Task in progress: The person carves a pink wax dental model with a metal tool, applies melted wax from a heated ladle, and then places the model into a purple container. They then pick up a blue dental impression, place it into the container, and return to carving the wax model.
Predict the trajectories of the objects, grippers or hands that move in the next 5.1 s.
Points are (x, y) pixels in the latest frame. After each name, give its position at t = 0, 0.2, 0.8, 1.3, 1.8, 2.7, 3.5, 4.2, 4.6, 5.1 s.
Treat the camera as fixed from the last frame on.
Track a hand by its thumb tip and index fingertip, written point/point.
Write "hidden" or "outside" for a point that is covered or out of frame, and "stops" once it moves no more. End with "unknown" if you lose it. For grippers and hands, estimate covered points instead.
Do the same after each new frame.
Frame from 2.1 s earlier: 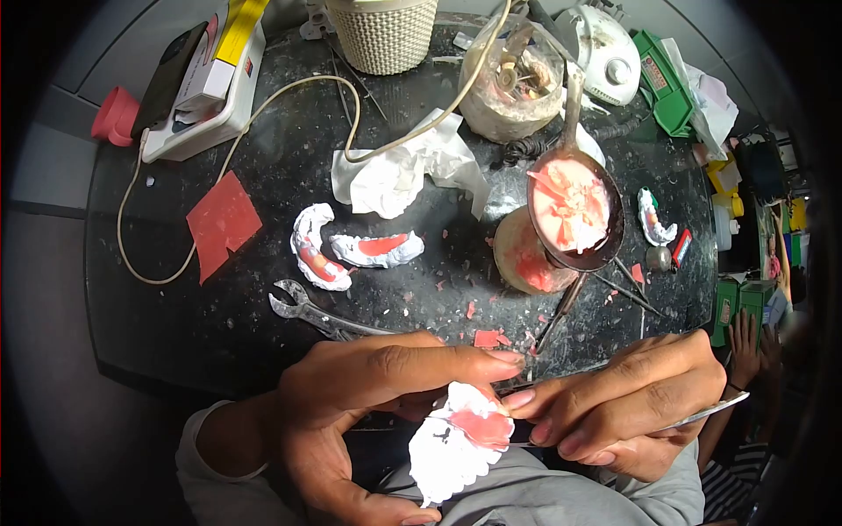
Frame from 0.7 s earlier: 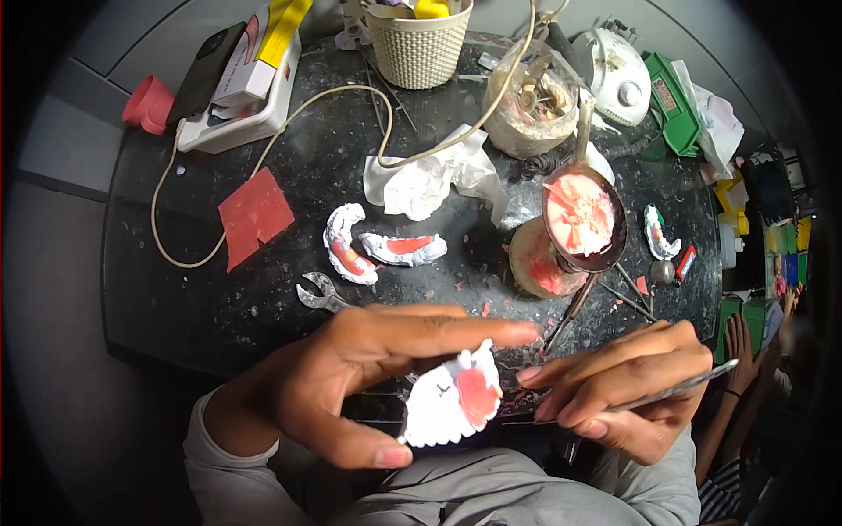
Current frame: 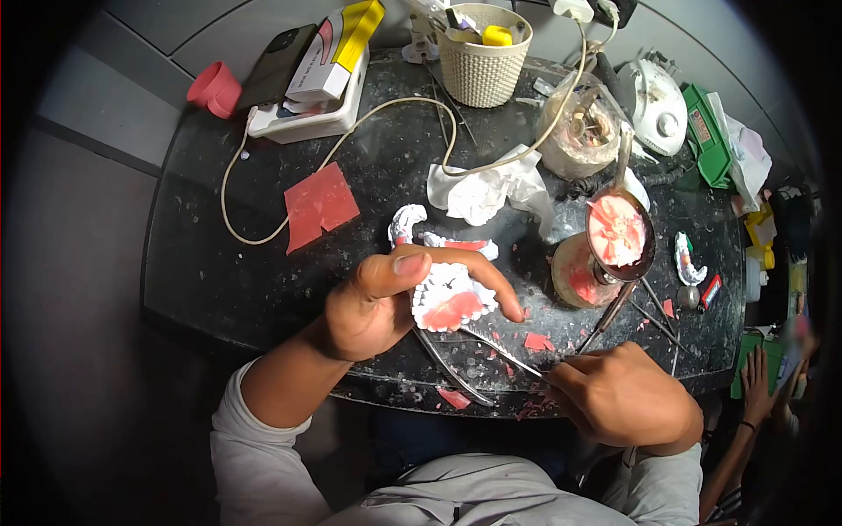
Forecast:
white dental model with pink wax: (450, 299) (450, 299) (468, 319) (469, 335) (510, 326) (518, 345) (519, 335) (519, 344) (514, 354) (514, 363)
flat metal wax knife: (559, 372) (517, 356) (553, 368) (553, 368) (553, 368) hidden hidden hidden hidden hidden
thin metal carving tool: (655, 323) (655, 323) (647, 318) (682, 348) (693, 432) (605, 400) (596, 394) (598, 389) (601, 390) (606, 389)
left hand: (413, 240)/(506, 303) (404, 242)/(497, 306) (422, 230)/(513, 317) (449, 259)/(521, 340) (501, 409)/(535, 244) (512, 418)/(512, 293) (524, 389)/(515, 288) (523, 397)/(523, 291) (511, 409)/(519, 296) (513, 418)/(515, 307)
right hand: (563, 397)/(569, 381) (564, 399)/(580, 376) (663, 333)/(667, 324) (695, 331)/(693, 328) unknown

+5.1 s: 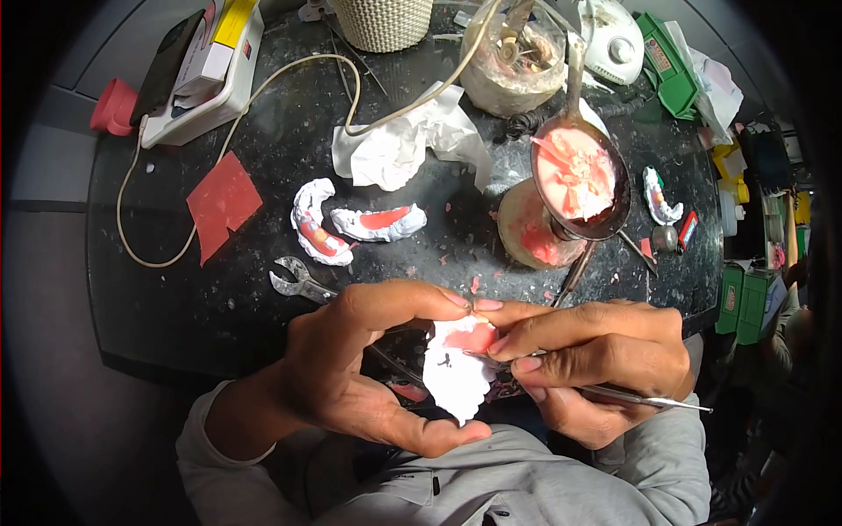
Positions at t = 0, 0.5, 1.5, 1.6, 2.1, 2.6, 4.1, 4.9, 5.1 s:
white dental model with pink wax: (460, 366) (459, 375) (457, 362) (457, 354) (459, 345) (459, 347) (451, 336) stops
thin metal carving tool: (585, 387) (595, 380) (593, 377) (590, 372) (585, 372) (589, 364) (577, 384) (573, 391) (579, 391)
left hand: (473, 425)/(447, 297) (466, 442)/(446, 299) (473, 428)/(439, 296) (477, 419)/(444, 300) (464, 408)/(427, 283) (484, 415)/(447, 286) (467, 435)/(470, 250) (478, 424)/(445, 258) (470, 429)/(443, 255)
right hand: (536, 362)/(532, 359) (545, 370)/(540, 369) (526, 367)/(531, 359) (526, 364)/(529, 358) (530, 351)/(531, 348) (521, 357)/(521, 349) (507, 377)/(517, 345) (504, 367)/(503, 327) (509, 357)/(507, 343)

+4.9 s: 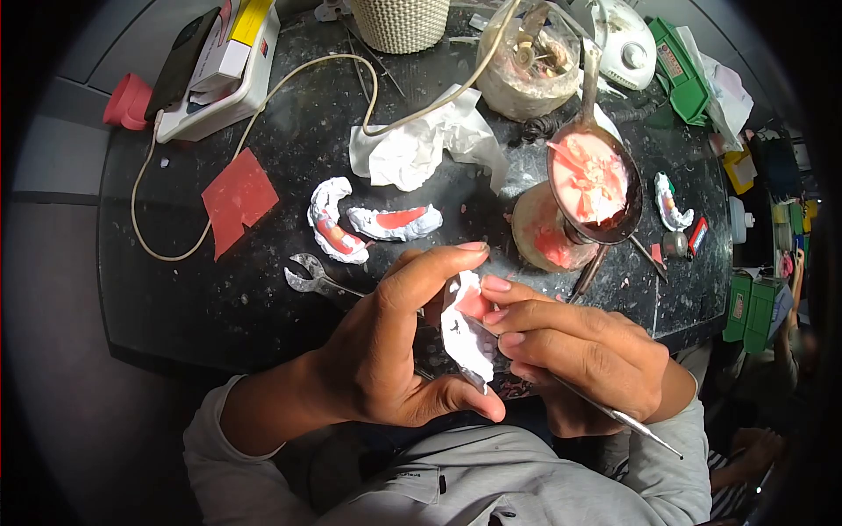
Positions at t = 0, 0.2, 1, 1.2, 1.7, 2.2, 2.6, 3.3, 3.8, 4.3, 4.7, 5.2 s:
white dental model with pink wax: (468, 329) (465, 331) (466, 335) (466, 339) (463, 352) (463, 355) (464, 358) (456, 372) (454, 374) (450, 360) (448, 350) (449, 339)
thin metal carving tool: (581, 392) (588, 392) (593, 392) (596, 390) (612, 399) (620, 393) (628, 386) (624, 384) (621, 383) (614, 367) (610, 352) (637, 345)
left hand: (488, 423)/(461, 258) (479, 428)/(459, 255) (477, 431)/(457, 249) (475, 438)/(460, 265) (464, 455)/(450, 259) (431, 483)/(447, 248) (425, 492)/(454, 245) (385, 515)/(475, 274) (382, 512)/(479, 285) (409, 484)/(453, 260) (435, 472)/(438, 252) (450, 460)/(429, 248)
right hand: (515, 367)/(516, 327) (520, 357)/(519, 343) (517, 365)/(525, 352) (518, 366)/(525, 353) (529, 386)/(538, 368) (551, 391)/(547, 377) (568, 407)/(556, 379) (569, 423)/(552, 395) (561, 401)/(539, 385) (556, 374)/(536, 357) (551, 359)/(535, 337) (596, 344)/(581, 320)

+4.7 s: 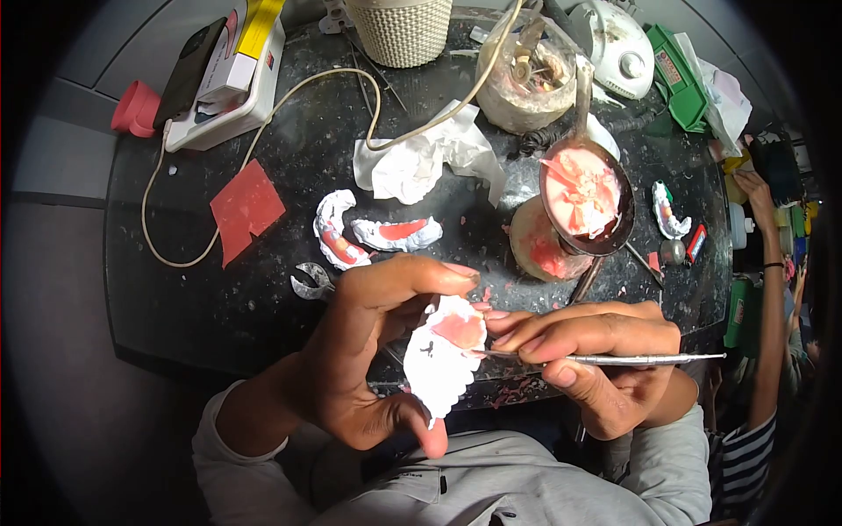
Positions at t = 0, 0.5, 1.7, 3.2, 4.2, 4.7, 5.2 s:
white dental model with pink wax: (443, 355) (445, 345) (450, 344) (450, 339) (440, 325) (461, 338) (460, 340)
thin metal carving tool: (599, 359) (623, 352) (611, 354) (599, 320) (658, 332) (605, 380) (588, 387)
left hand: (431, 470)/(434, 265) (446, 460)/(426, 261) (455, 439)/(439, 272) (459, 433)/(442, 266) (419, 431)/(449, 232) (458, 436)/(471, 259) (470, 425)/(442, 269)
right hand: (542, 365)/(526, 344) (583, 351)/(569, 328) (545, 347)/(530, 334) (540, 330)/(515, 316) (606, 366)/(582, 343) (538, 380)/(540, 347) (520, 363)/(512, 341)

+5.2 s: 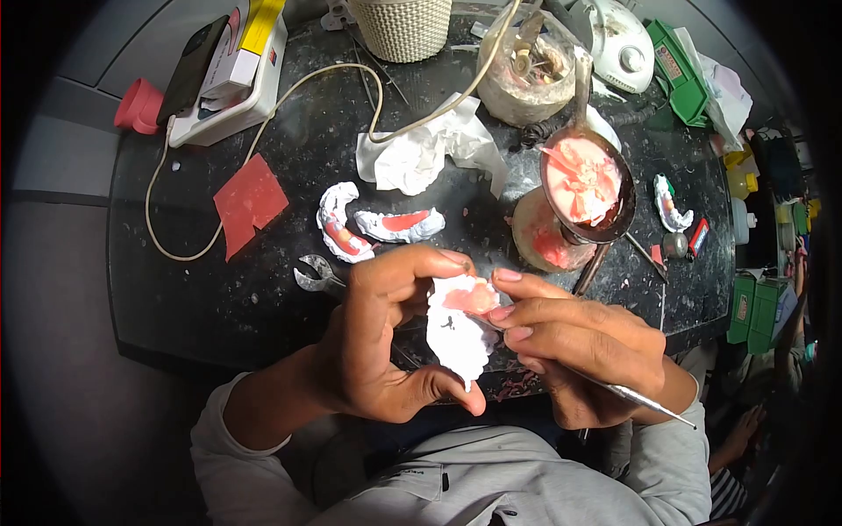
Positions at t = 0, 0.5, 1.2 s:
left hand: (473, 416)/(444, 255) (484, 403)/(443, 266) (486, 405)/(455, 260)

